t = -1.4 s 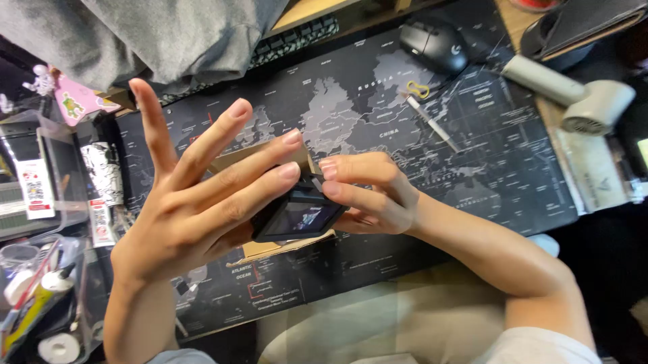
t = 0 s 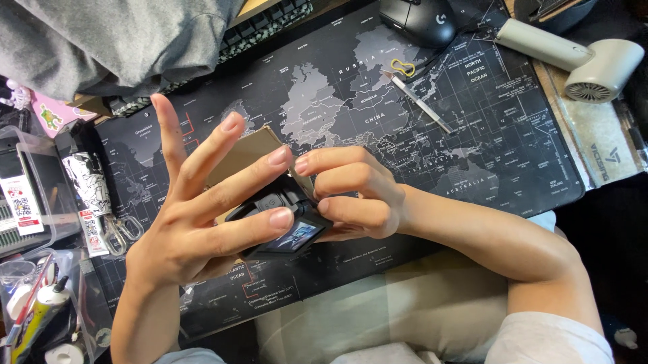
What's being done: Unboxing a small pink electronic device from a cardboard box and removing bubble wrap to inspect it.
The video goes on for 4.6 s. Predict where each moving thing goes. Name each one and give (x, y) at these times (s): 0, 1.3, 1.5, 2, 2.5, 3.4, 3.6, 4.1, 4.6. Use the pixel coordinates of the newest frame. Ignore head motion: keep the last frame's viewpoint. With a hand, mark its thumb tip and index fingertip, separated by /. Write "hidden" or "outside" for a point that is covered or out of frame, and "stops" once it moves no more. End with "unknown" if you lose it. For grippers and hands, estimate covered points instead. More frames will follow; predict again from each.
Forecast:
black action camera: (283, 217) (281, 218) (282, 219) (282, 214) (278, 220) (281, 207) (281, 206) (251, 195) outside
left hand: (243, 241)/(291, 220) (246, 242)/(284, 218) (249, 245)/(284, 219) (239, 246)/(280, 193) (247, 260)/(260, 218) (269, 247)/(269, 211) (267, 247)/(266, 212) (251, 235)/(231, 187) outside
right hand: (316, 227)/(329, 208) (315, 237)/(328, 208) (315, 233)/(328, 208) (301, 240)/(321, 200) (300, 242)/(313, 201) (285, 229)/(314, 192) (286, 230)/(313, 195) (285, 205)/(299, 167) (148, 109)/(112, 74)

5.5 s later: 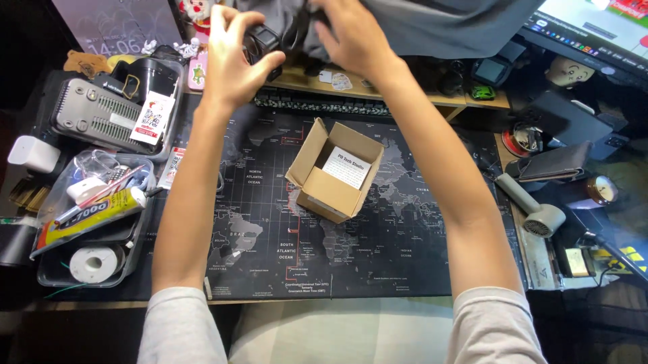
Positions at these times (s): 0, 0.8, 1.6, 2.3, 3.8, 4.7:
black action camera: (263, 45) (275, 44) (275, 37) (284, 50) stops
small cardboard box: (335, 172) (335, 172) (340, 171) (365, 172) (345, 178) (348, 176)
white printed card: (346, 168) (346, 168) (346, 168) (346, 168) (346, 168) (355, 180)
gray cloth: hidden (375, 21) (382, 50) stops
left hand: (280, 56)/(262, 20) (295, 60)/(267, 29) (288, 57)/(263, 18) (337, 222)/(360, 166) (332, 218)/(333, 150) (348, 228)/(324, 193)

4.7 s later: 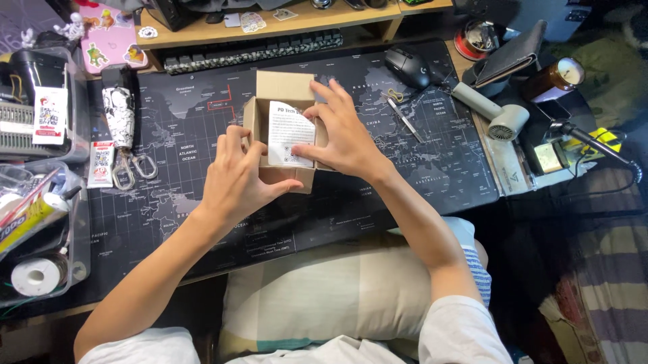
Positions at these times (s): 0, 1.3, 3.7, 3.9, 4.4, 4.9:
white printed card: (291, 134) (355, 67) (327, 92) stops
bubble-wrapped pink device: hidden (291, 124) (216, 105) (212, 106) (207, 99) (218, 105)
left hand: (296, 186)/(260, 156) (294, 138)/(276, 88) (189, 93)/(234, 100) (187, 92)/(246, 102) (203, 99)/(219, 78) (201, 101)/(206, 81)
right hand: (292, 153)/(307, 117) (351, 86)/(353, 81) outside (264, 296)/(263, 315) (231, 137)/(249, 101) (241, 136)/(259, 107)

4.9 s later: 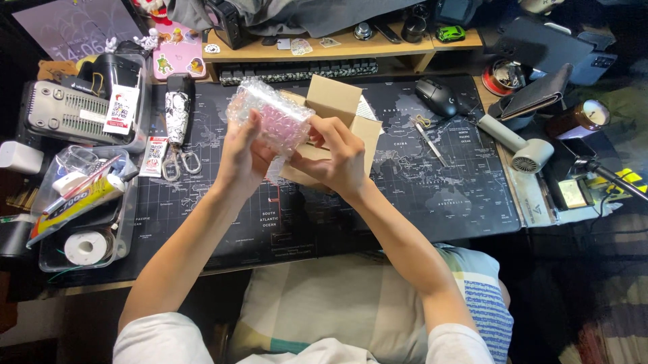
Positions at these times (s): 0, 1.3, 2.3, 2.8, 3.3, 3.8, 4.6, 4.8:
bubble-wrapped pink device: (269, 116) (300, 135) (322, 145) (335, 142) (330, 138) (328, 135) (331, 131) (332, 130)
silver craft knife: (430, 144) (430, 144) (426, 133) (424, 128) (343, 144) (332, 143) (338, 142) (344, 140)
left hand: (257, 111)/(259, 96) (290, 159)/(260, 136) (319, 155)/(297, 151) (320, 150)/(312, 149) (307, 140)/(306, 141) (304, 137)/(307, 132) (319, 153)/(306, 132) (318, 153)/(308, 131)
right hand: (286, 145)/(306, 121) (326, 154)/(334, 124) (396, 126)/(394, 101) (425, 133)/(426, 122) (344, 148)/(337, 144) (342, 144)/(333, 142) stops

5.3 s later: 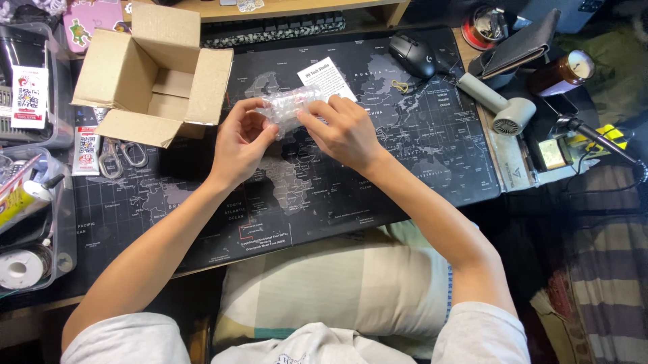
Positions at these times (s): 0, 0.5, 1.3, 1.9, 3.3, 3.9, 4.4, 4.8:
bubble-wrapped pink device: (294, 107) (292, 108) (291, 114) (293, 117) (283, 125) (279, 119) stops
silver craft knife: (323, 111) (336, 104) (326, 95) (327, 102) (305, 127) (306, 122) (307, 116) (345, 111)
left hand: (277, 129)/(268, 106) (270, 126)/(263, 103) (281, 127)/(266, 130) (278, 133)/(265, 128) (285, 129)/(284, 130) (277, 133)/(286, 133) (275, 130)/(282, 132) (283, 132)/(288, 134)
right hand: (306, 116)/(296, 112) (340, 100)/(336, 101) (312, 111)/(321, 114) (314, 117)/(325, 122) (312, 132)/(310, 130) (310, 124)/(310, 123) (312, 117)/(312, 117) (331, 115)/(336, 117)

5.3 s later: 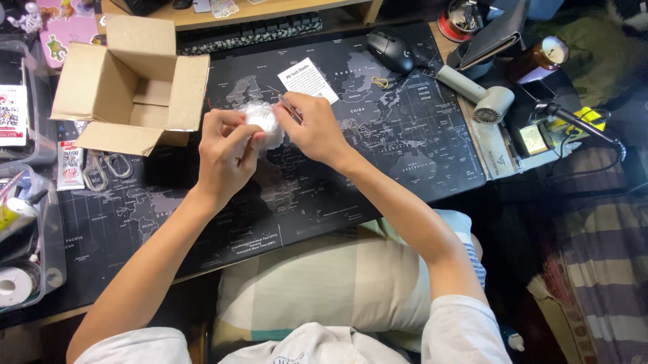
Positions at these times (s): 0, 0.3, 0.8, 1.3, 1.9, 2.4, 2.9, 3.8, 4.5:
bubble-wrapped pink device: (261, 123) (260, 123) (260, 123) (258, 124) (257, 126) (274, 113) (268, 95) (289, 112) (317, 162)
silver craft knife: (290, 107) (291, 105) (285, 102) (282, 110) (287, 102) (321, 87) stops
left hand: (261, 130)/(259, 134) (255, 123)/(249, 134) (258, 132)/(251, 138) (265, 149)/(256, 152) (273, 160)/(254, 146) (285, 138)/(263, 90) (265, 119)/(247, 109) (271, 121)/(261, 128) (303, 162)/(283, 155)
right hand: (276, 107)/(280, 118) (277, 108)/(278, 118) (275, 111)/(279, 120) (275, 114)/(282, 122) (277, 112)/(287, 112) (304, 78)/(297, 63) (302, 102)/(294, 77) (315, 134)/(316, 102) (328, 193)/(314, 144)

